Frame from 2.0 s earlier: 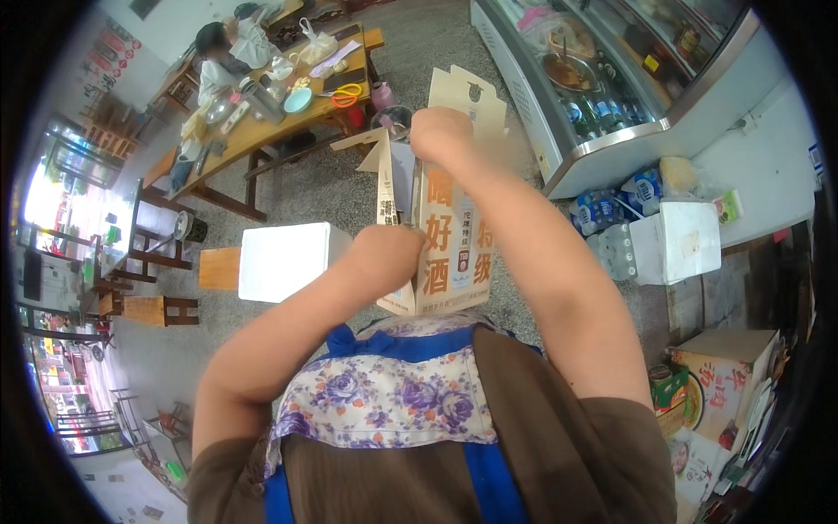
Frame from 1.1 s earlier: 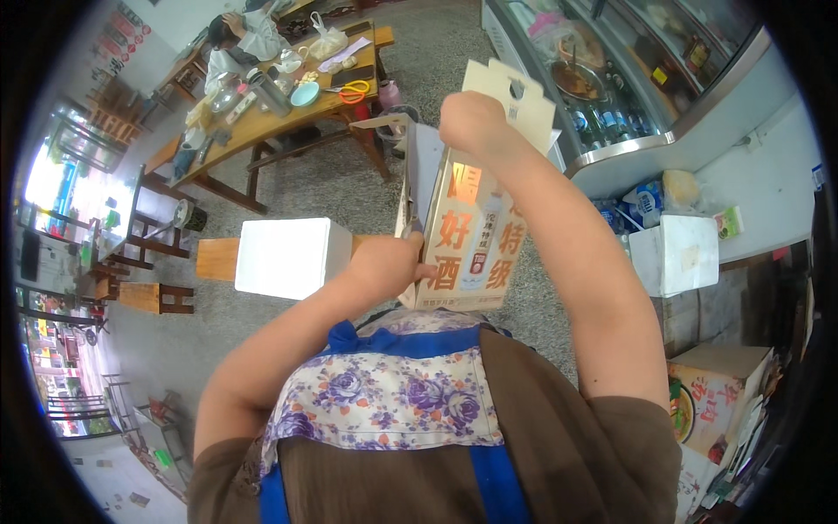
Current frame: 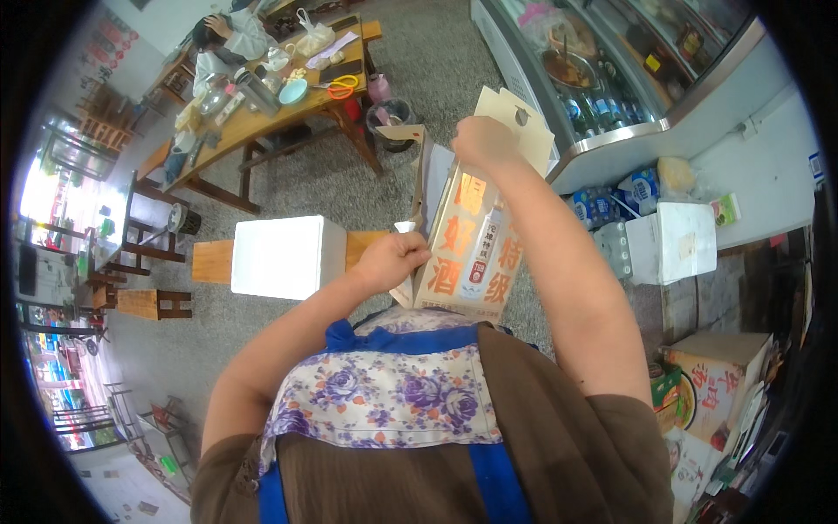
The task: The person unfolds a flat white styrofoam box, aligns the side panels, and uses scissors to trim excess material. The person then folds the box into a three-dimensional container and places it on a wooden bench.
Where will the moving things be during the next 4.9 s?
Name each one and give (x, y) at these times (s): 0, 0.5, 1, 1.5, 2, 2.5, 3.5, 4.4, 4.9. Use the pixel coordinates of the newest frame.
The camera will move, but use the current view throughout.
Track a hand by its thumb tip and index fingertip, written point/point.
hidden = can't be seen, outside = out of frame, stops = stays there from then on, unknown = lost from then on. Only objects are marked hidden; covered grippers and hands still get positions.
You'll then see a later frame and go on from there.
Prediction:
printed cardboard liquor box: (469, 220) (472, 222) (478, 223) (490, 208) (514, 181) (534, 210) (515, 82) (594, 79) (625, 100)
small white cardboard scrap: (405, 228) (415, 230) (418, 246) (406, 257) (370, 240) (398, 203) hidden hidden hidden
left hand: (427, 256)/(423, 258) (429, 268)/(422, 258) (433, 287)/(425, 273) (424, 292)/(420, 289) (393, 267)/(385, 266) (419, 219)/(414, 229) (387, 95)/(387, 96) (549, 65)/(560, 61) (567, 85)/(570, 84)
right hand: (467, 148)/(465, 147) (465, 144)/(470, 144) (465, 155)/(465, 155) (501, 148)/(497, 145) (549, 123)/(556, 127) (554, 175)/(564, 182) (531, 81)/(540, 86) (602, 52)/(606, 63) (633, 65)/(636, 74)

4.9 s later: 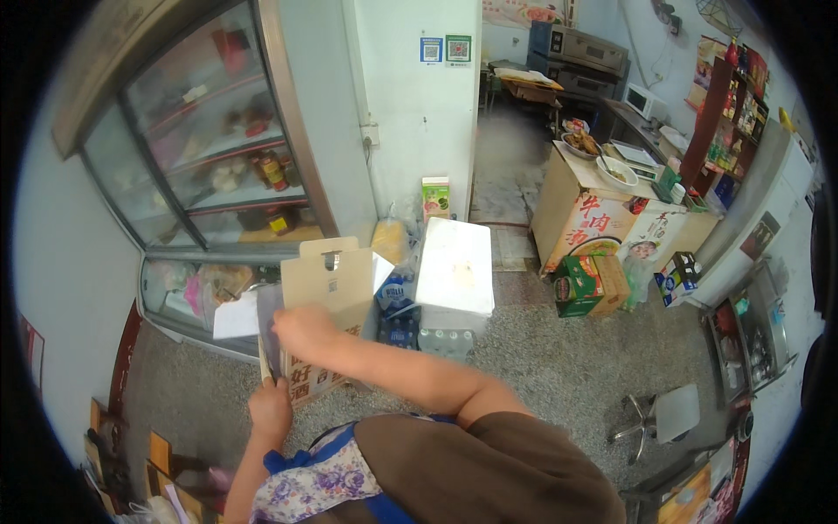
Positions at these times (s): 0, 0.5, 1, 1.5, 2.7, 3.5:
printed cardboard liquor box: (309, 343) (332, 370) (476, 328) (630, 312) (641, 378) (648, 377)
left hand: (280, 392)/(280, 387) (320, 442)/(308, 434) (429, 407)/(411, 399) (577, 370)/(566, 359) (597, 435)/(612, 398) (603, 425)/(586, 406)
right hand: (274, 329)/(285, 327) (299, 347)/(314, 345) (484, 283)/(493, 286) (649, 263)/(651, 268) (628, 342)/(622, 335) (598, 388)/(605, 387)

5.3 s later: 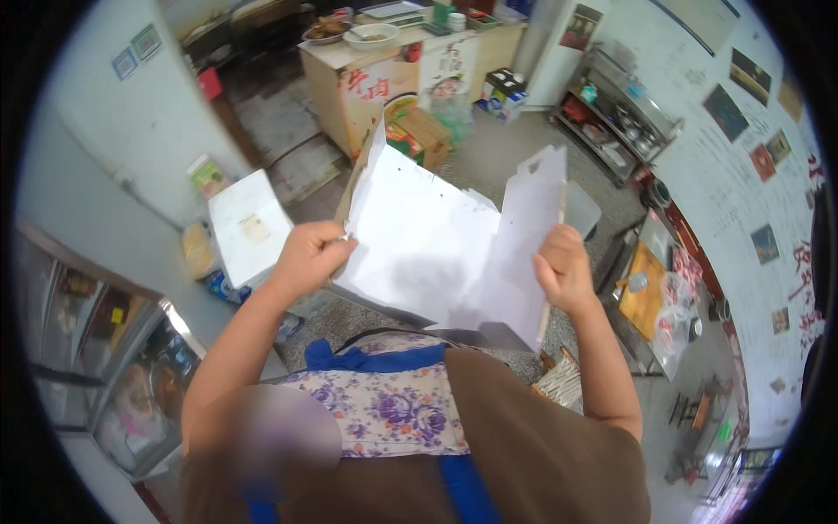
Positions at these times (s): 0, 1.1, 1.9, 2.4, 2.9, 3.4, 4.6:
printed cardboard liquor box: (452, 255) (341, 265) (304, 431) outside outside outside outside
left hand: (351, 243)/(340, 255) (307, 360)/(298, 375) outside outside outside outside outside
right hand: (533, 259)/(550, 273) (325, 203)/(316, 186) (200, 376)/(183, 349) outside outside outside outside

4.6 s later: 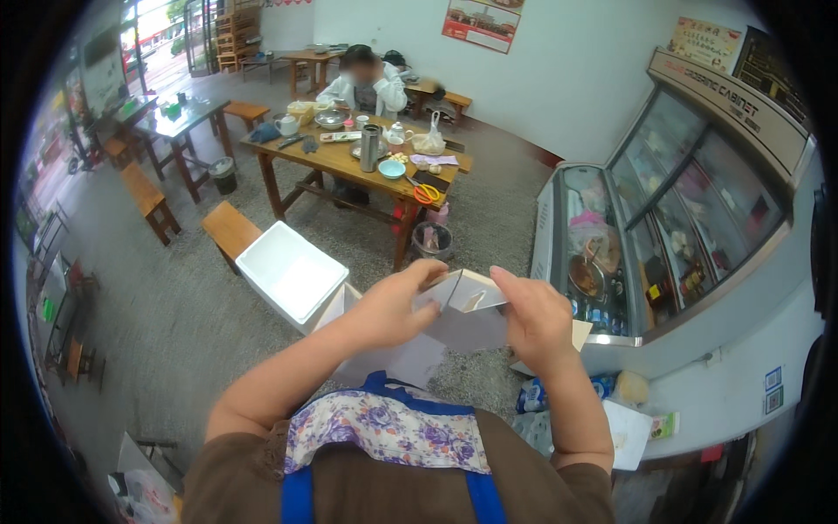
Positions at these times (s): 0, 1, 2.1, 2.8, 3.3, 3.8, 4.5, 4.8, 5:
printed cardboard liquor box: (426, 341) (483, 350) (514, 357) (503, 328) (454, 290) (418, 290) (481, 314) (525, 306) (536, 303)
left hand: (436, 308)/(440, 263) (484, 283)/(468, 282) (546, 293)/(529, 282) (483, 218)/(471, 213) (396, 108)/(374, 101) (196, 166)/(195, 164) (287, 257)/(285, 228) (455, 369)/(474, 353) (475, 348)/(478, 347)
right hand: (509, 301)/(501, 277) (576, 319)/(617, 283) (586, 274)/(579, 276) (588, 367)/(585, 359) (473, 358)/(457, 358) (546, 280)/(531, 268) (627, 282)/(611, 273) (655, 277)/(640, 269) (657, 281)/(650, 282)

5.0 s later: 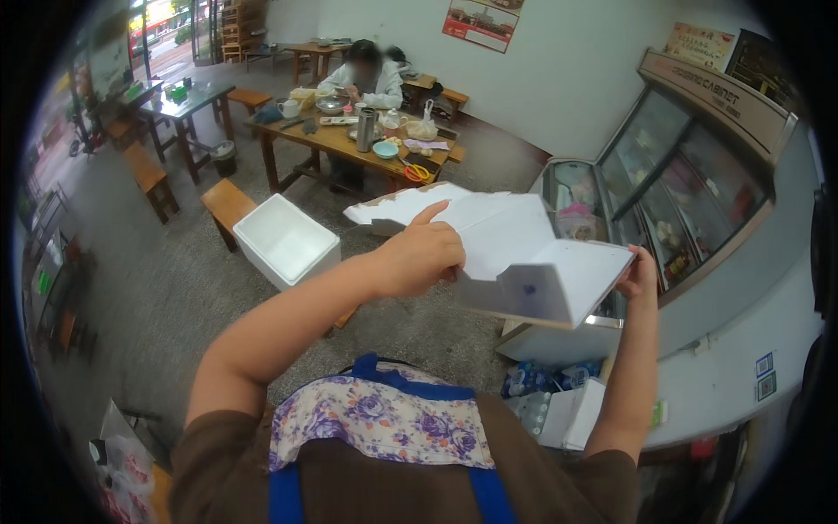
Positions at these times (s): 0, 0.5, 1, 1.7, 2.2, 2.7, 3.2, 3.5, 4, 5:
printed cardboard liquor box: (508, 249) (497, 284) (463, 299) (411, 312) (407, 329) (437, 298) (387, 295) (404, 304) (440, 268) (501, 246)
left hand: (447, 274)/(450, 272) (479, 280)/(477, 272) (443, 302)/(452, 298) (402, 344)/(401, 349) (394, 355)/(390, 356) (385, 335)/(378, 319) (412, 328)/(413, 326) (433, 356)/(437, 351) (447, 319)/(455, 312) (418, 263)/(411, 260)
right hand: (632, 244)/(624, 245) (625, 260)/(618, 268) (478, 329)/(483, 294) (434, 352)/(433, 331) (446, 331)/(444, 319) (472, 309)/(475, 303) (486, 366)/(489, 362) (495, 381)/(493, 402) (491, 363)/(475, 364) (544, 304)/(545, 288)

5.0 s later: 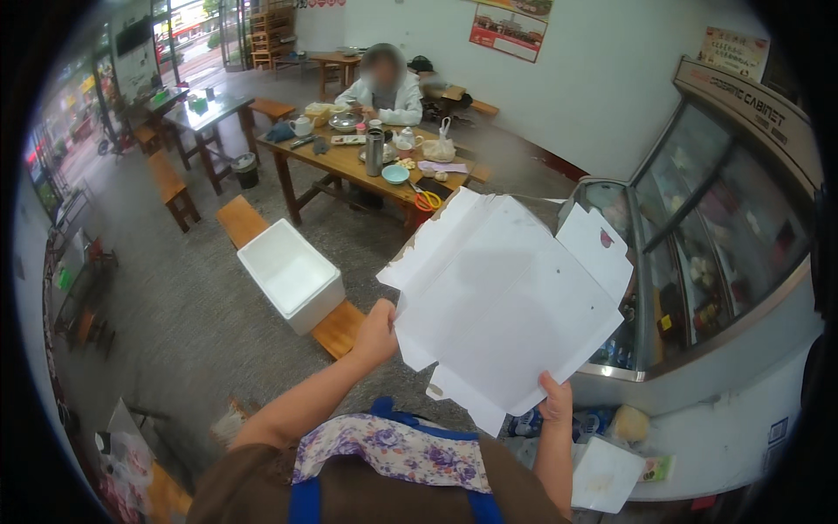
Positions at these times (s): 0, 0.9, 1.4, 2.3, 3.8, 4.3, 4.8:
printed cardboard liquor box: (498, 308) (473, 292) (542, 265) (523, 225) (447, 274) (391, 283) (379, 318)
left hand: (399, 323)/(391, 319) (377, 265)/(361, 239) (445, 226)/(449, 213) (450, 183)/(450, 181) (428, 297)/(417, 300) (395, 324)/(372, 323) (318, 470)/(295, 476)
right hand: (541, 375)/(547, 354) (589, 335)/(590, 325) (641, 299)/(639, 288) (609, 251)/(607, 245) (472, 253)/(468, 253) (393, 244)/(379, 243) (393, 221)/(382, 231)

